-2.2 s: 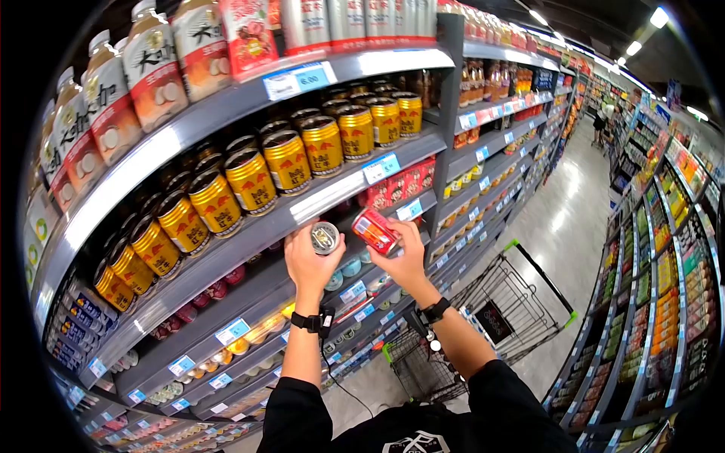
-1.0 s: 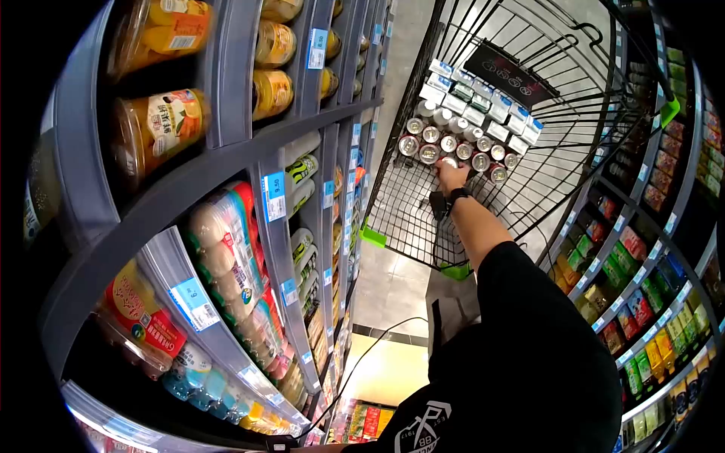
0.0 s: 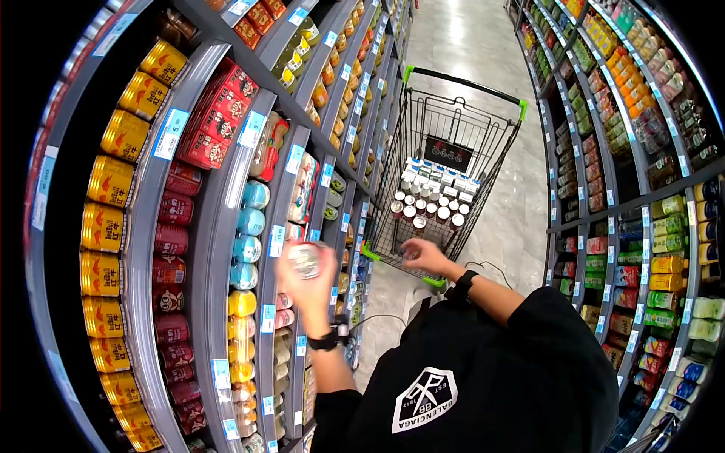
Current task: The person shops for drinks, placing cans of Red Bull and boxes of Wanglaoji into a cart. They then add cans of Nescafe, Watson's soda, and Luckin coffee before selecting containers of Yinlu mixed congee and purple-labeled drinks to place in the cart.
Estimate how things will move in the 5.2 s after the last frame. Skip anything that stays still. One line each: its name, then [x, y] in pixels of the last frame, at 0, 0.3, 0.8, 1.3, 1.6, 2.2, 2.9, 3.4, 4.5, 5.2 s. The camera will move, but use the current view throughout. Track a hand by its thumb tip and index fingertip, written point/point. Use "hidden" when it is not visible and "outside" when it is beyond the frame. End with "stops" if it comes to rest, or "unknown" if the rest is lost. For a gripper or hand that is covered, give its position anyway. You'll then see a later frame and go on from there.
red drink can: [304, 262] [387, 282] [430, 229] stops
red multipack of drink cartons: [220, 118] [220, 118] [220, 118] [220, 118] [220, 118] [220, 118] [220, 118] [243, 113] [406, 222] [404, 220]
left hand: [325, 248]/[297, 241] [400, 275]/[382, 269] [407, 305]/[399, 301] [426, 236]/[421, 238] [419, 217]/[411, 226] [433, 233]/[430, 231] [210, 161]/[176, 155] [225, 146]/[202, 136] [395, 294]/[384, 287] [401, 330]/[397, 330]
right hand: [405, 263]/[402, 245] [394, 299]/[383, 282] [424, 233]/[432, 222] [432, 223]/[438, 219] [446, 186]/[446, 184] [466, 179]/[469, 175] [402, 225]/[400, 217] [428, 236]/[428, 227] [406, 224]/[414, 218] [401, 235]/[400, 231]

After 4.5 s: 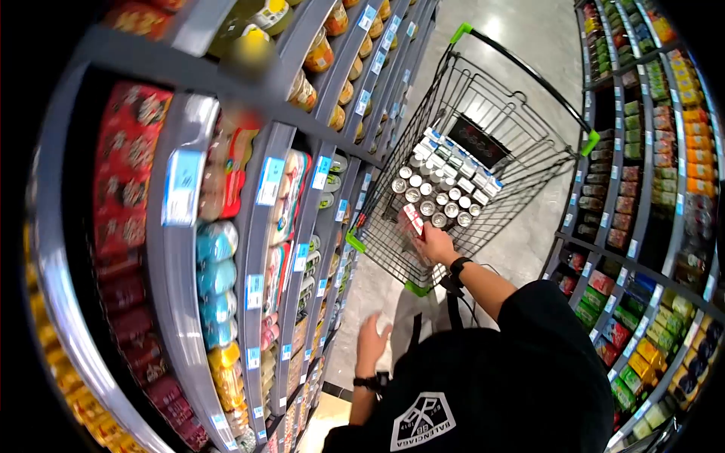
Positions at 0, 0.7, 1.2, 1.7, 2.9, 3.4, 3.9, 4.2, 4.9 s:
red multipack of drink cartons: [415, 223] [411, 203] stops
black shopping cart with green corners: [455, 176] [455, 176] [455, 176] [455, 176] [455, 176] [455, 176] [515, 118] [520, 102] [537, 53]
left hand: [389, 323]/[379, 310] [390, 343]/[385, 338] [366, 314]/[363, 309] [377, 307]/[374, 305] [450, 292]/[441, 289] [438, 274]/[433, 266] [413, 263]/[409, 258] [402, 249]/[398, 242] [399, 155]/[384, 149]
right hand: [416, 238]/[426, 229] [405, 234]/[405, 227] [481, 260]/[481, 254] [517, 267]/[513, 266] [562, 269]/[556, 271] [563, 242]/[560, 240] [555, 224]/[553, 221] [552, 204]/[550, 203] [514, 75]/[512, 72]

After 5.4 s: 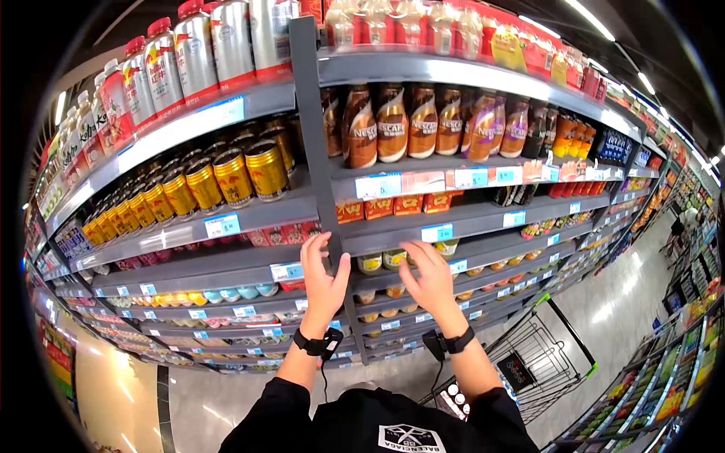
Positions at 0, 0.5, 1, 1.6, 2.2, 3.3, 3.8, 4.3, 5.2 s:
red Wanglaoji carton: [350, 211] [350, 211] [350, 211] [350, 211] [350, 211] [350, 213] [348, 211] [353, 212] [418, 307]
red Wanglaoji carton: [378, 207] hidden hidden [375, 211] [378, 223] [374, 224] [380, 226] [386, 229] [500, 309]
left hand: [345, 253]/[330, 233] [346, 241]/[319, 226] [344, 240]/[321, 226] [344, 230]/[317, 214] [347, 208]/[335, 214] [345, 216]/[336, 216] [347, 225]/[319, 210] [348, 234]/[340, 221] [410, 318]/[401, 291]
right hand: [406, 259]/[407, 243] [353, 210]/[357, 197] [355, 220]/[363, 199] [375, 225]/[371, 210] [383, 234]/[382, 210] [371, 231]/[365, 199] [378, 233]/[368, 200] [392, 234]/[383, 214] [519, 306]/[516, 303]

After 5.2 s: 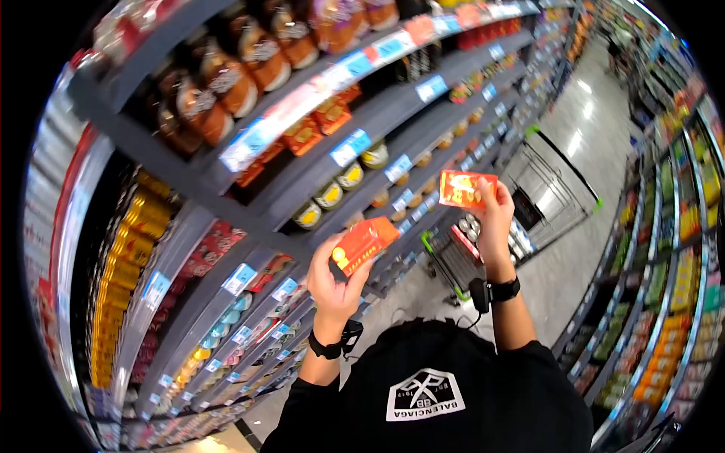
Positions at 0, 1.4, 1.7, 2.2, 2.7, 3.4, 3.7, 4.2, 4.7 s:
black shopping cart with green corners: [515, 221] [515, 221] [515, 221] [515, 221] [515, 221] [507, 233] stops
red Wanglaoji carton: [364, 245] [460, 229] [457, 231] [447, 246] [452, 242] stops
red Wanglaoji carton: [467, 189] [515, 298] [507, 299] [504, 296] [500, 288] [464, 240] [467, 244] [459, 249] [463, 254]
left hand: [367, 258]/[339, 235] [462, 231]/[462, 227] [457, 229]/[459, 228] [455, 247]/[444, 252] [482, 270]/[483, 264] [470, 241]/[464, 230] [471, 245]/[467, 234] [467, 251]/[461, 240] [466, 254]/[452, 242]
right hand: [485, 178]/[481, 176] [528, 285]/[527, 291] [520, 286]/[520, 291] [515, 283]/[516, 289] [502, 276]/[510, 281] [536, 251]/[537, 258] stops

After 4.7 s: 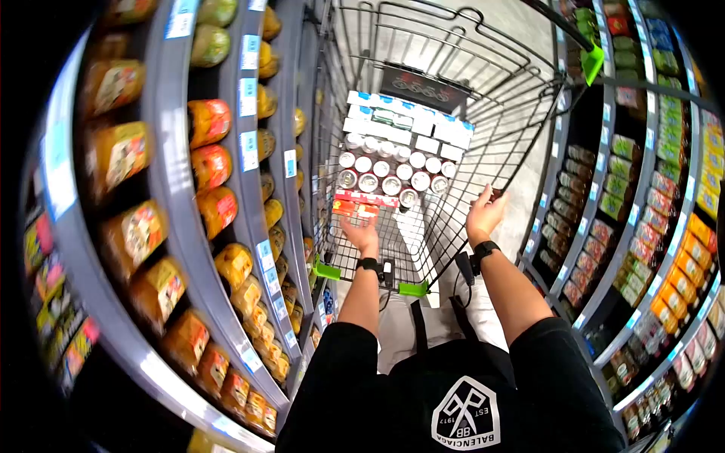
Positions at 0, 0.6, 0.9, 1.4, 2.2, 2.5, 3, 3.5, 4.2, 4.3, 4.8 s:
black shopping cart with green corners: [413, 147] [410, 119] [416, 141] [406, 142] stops
red Wanglaoji carton: hidden outside outside outside outside outside outside outside [395, 381] [400, 374] [404, 359]
red Wanglaoji carton: hidden outside outside outside outside outside outside outside [405, 221] [399, 217] [382, 213]
left hand: [373, 215]/[344, 210] [392, 366]/[377, 357] [326, 444]/[311, 448] outside outside outside outside outside [407, 366]/[395, 362] [410, 362]/[398, 360] [414, 351]/[404, 348]
right hand: [488, 184]/[490, 189] [476, 168]/[477, 163] [482, 183]/[492, 166] outside outside outside outside outside [399, 225]/[406, 211] [398, 223]/[402, 211] [385, 249]/[383, 221]

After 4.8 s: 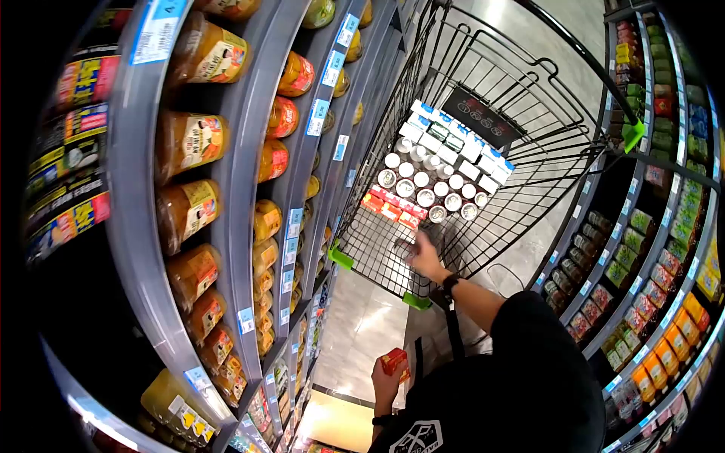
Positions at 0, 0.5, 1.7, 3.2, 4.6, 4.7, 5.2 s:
red Wanglaoji carton: [395, 364] [407, 305] [426, 227] stops
black soda can: hidden hidden hidden hidden [424, 282] [455, 254] [447, 230]
left hand: [404, 360]/[394, 355] [396, 343]/[378, 330] [353, 393]/[339, 384] outside outside outside [154, 442]/[145, 443]
right hand: [403, 255]/[408, 229] [413, 308]/[408, 294] [432, 274]/[430, 269] unknown

